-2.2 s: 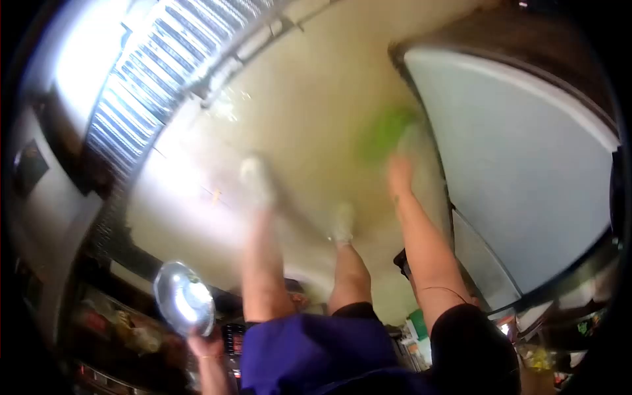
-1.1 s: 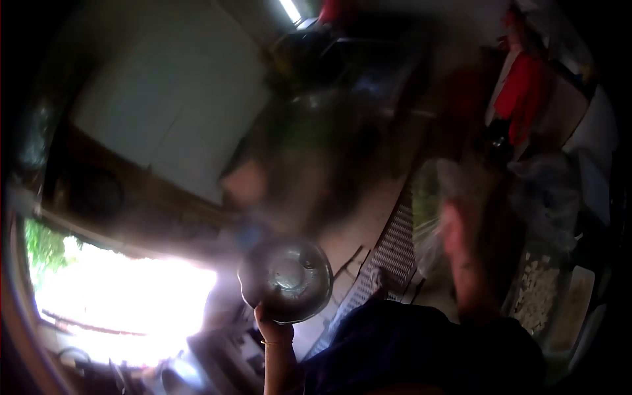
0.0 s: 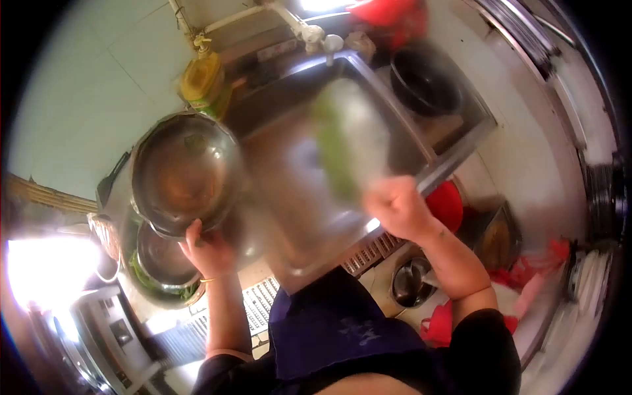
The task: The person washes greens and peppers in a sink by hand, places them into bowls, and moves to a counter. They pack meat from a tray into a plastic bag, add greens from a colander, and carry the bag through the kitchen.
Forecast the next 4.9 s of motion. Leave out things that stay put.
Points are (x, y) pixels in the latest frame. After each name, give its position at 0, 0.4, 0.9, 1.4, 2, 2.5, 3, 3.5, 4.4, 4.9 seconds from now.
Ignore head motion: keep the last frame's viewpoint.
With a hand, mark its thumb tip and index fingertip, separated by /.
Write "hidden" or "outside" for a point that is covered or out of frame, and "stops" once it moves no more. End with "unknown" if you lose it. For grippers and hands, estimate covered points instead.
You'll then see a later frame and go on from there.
small steel bowl: (186, 175) (311, 125) (309, 133) (306, 128) (307, 129) (300, 120) (288, 175) (156, 334) (89, 209) (152, 148)
clear plastic bag of greens: (350, 140) (300, 185) stops
dark red rag: hidden (173, 185) (173, 185) (173, 185) (173, 185) (173, 185) (195, 193) (219, 202) (152, 195) (152, 195)
white tap handle with red ring: (313, 36) (319, 19) (314, 39) (317, 38) (317, 38) (312, 33) (316, 38) (300, 43) hidden hidden
left hand: (195, 223)/(188, 210) (306, 142)/(304, 143) (300, 145)/(304, 145) (295, 112)/(287, 113) (298, 110)/(293, 115) (301, 123)/(296, 125) (271, 211)/(257, 201) (173, 363)/(169, 349) (77, 244)/(82, 239) (129, 178)/(128, 182)
right hand: (370, 199)/(382, 210) (304, 43)/(311, 27) (317, 58)/(308, 55) (300, 98)/(297, 99) (308, 116)/(305, 114) (335, 43)/(318, 42) (301, 52)/(290, 37) (226, 196)/(225, 190) (149, 192)/(145, 192) (127, 155)/(132, 151)

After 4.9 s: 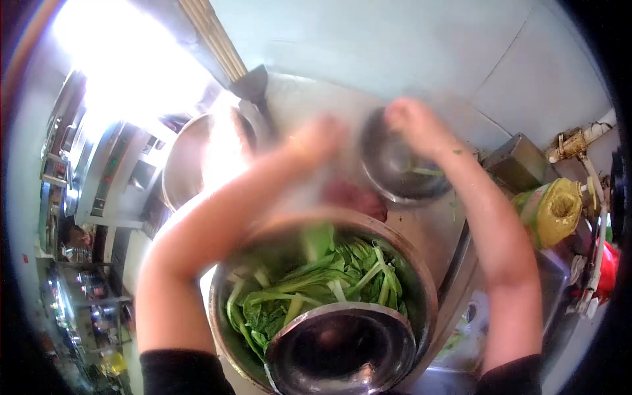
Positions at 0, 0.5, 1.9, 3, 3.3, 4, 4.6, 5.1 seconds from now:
clear plastic bag of greens: (456, 338) (456, 338) (456, 338) (456, 338) (456, 338) (456, 338) (451, 333) (504, 318)
large steel basin of leafy greens: (322, 301) (322, 301) (232, 321) (240, 318) (257, 318) (338, 307) stops
medium steel bowl: (341, 352) (341, 352) (247, 350) (250, 346) (268, 340) (362, 293) stops
dark red rag: (354, 200) (354, 200) (336, 233) (331, 193) (422, 238) (386, 366) stops
white tap handle with red ring: hidden hidden hidden hidden hidden (573, 338) (585, 315) (594, 297)
left hand: (344, 133)/(333, 130) (390, 144)/(388, 125) (176, 351)/(177, 335) (176, 351)/(185, 344) (191, 357)/(197, 343) outside (446, 329)/(443, 320) (523, 297)/(529, 279)
right hand: (387, 116)/(390, 113) (437, 211)/(438, 209) (329, 194)/(331, 179) (319, 217)/(315, 194) (411, 251)/(417, 240) (561, 347)/(571, 340) (582, 323)/(588, 318) (510, 297)/(504, 299)

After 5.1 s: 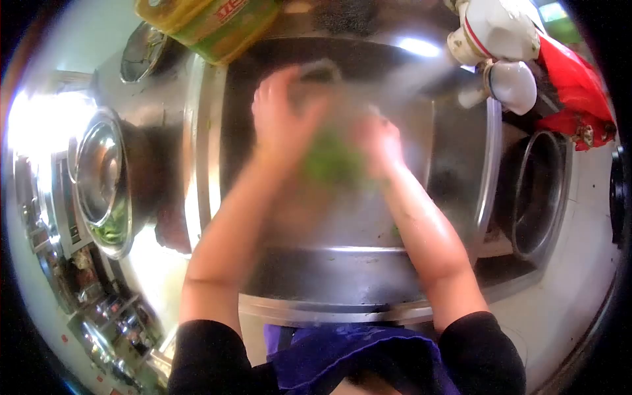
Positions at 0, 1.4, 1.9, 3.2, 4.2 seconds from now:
clear plastic bag of greens: (334, 148) (364, 143) (349, 145) (359, 156) (359, 156)
long green pepper: hidden hidden hidden (354, 97) (333, 119)
left hand: (321, 103)/(296, 71) (223, 130)/(227, 134) (356, 207)/(361, 173) (358, 76)/(359, 79) (317, 94)/(336, 95)
right hand: (361, 121)/(355, 127) (395, 111)/(395, 103) (383, 145)/(370, 137) (380, 137)/(371, 146) (386, 163)/(380, 168)

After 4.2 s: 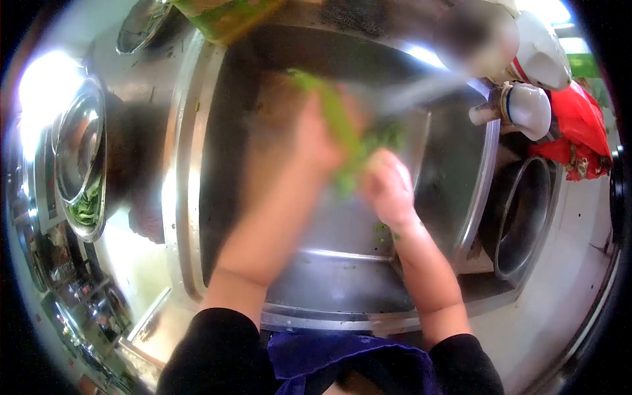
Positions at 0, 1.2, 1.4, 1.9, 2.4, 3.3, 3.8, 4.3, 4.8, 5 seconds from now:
medium steel bowl: (79, 143) (79, 143) (79, 143) hidden (264, 222) (139, 175) (136, 167) stops
long green pepper: (334, 117) (239, 163) (237, 155) (248, 164) (200, 163) (129, 164) (133, 160) stops
green pepper with orange tip: hidden hidden hidden hidden hidden hidden hidden (354, 139) (359, 118) (359, 101)
left hand: (318, 89)/(338, 92) (238, 140)/(242, 135) (240, 134)/(242, 129) (258, 141)/(261, 135) (229, 267)/(199, 214) (85, 194)/(89, 185) (255, 220)/(242, 184) (351, 143)/(351, 136) (352, 108)/(366, 109) (348, 84)/(365, 87)
right hand: (381, 170)/(375, 174) (131, 57)/(133, 60) (94, 62)/(91, 39) unknown

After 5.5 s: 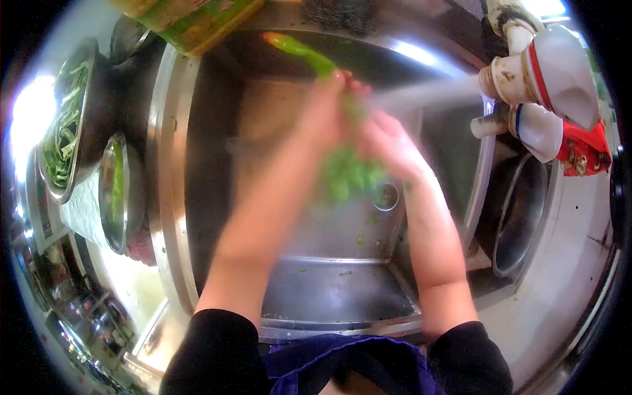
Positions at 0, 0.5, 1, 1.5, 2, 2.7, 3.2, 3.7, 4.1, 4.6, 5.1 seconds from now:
green pepper with orange tip: (326, 71) (294, 58) (42, 231) (113, 154) stops
pointed green pepper: hidden hidden hidden hidden hidden (337, 138) (361, 129) (361, 125) (369, 122) (296, 149) (267, 131)
left hand: (337, 72)/(347, 75) (319, 95)/(312, 91) (61, 233)/(57, 223) (175, 254)/(170, 242) (313, 172)/(310, 155) (341, 134)/(332, 124) (346, 147)/(356, 146) (341, 118)/(360, 127) (355, 136)/(362, 140) (291, 125)/(305, 136) (281, 136)/(277, 136)
right hand: (361, 125)/(352, 119) (337, 157)/(324, 139) (79, 70)/(90, 75) (321, 110)/(318, 110) (360, 117)/(346, 94) (372, 97)/(373, 88) (372, 93)/(366, 92) (362, 93)/(378, 83) (367, 94)/(366, 95) (301, 147)/(294, 159) (292, 167)/(280, 164)

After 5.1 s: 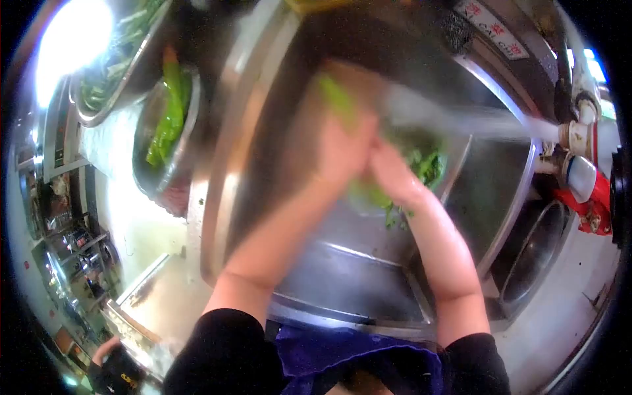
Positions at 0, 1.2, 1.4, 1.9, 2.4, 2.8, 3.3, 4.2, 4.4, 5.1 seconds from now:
pointed green pepper: (344, 111) (134, 160) (154, 121) (164, 123) stops
curved green pepper: hidden (355, 181) (355, 181) (355, 181) (371, 172) (367, 154) (379, 153) (310, 176) (86, 162) (127, 142)
left hand: (364, 118)/(359, 118) (124, 187)/(125, 162) (138, 145)/(135, 116) (243, 215)/(241, 190) (376, 176)/(366, 157) (356, 163)/(352, 147) (383, 145)/(386, 148) (325, 214)/(326, 147) (118, 170)/(95, 129) (155, 217)/(138, 199)
right hand: (365, 151)/(351, 145) (95, 12)/(119, 23) outside (455, 101)/(431, 90) (451, 124)/(440, 106) (394, 149)/(388, 141) (404, 149)/(394, 123) (465, 104)/(450, 97) (398, 69)/(380, 72) (437, 66)/(405, 61)

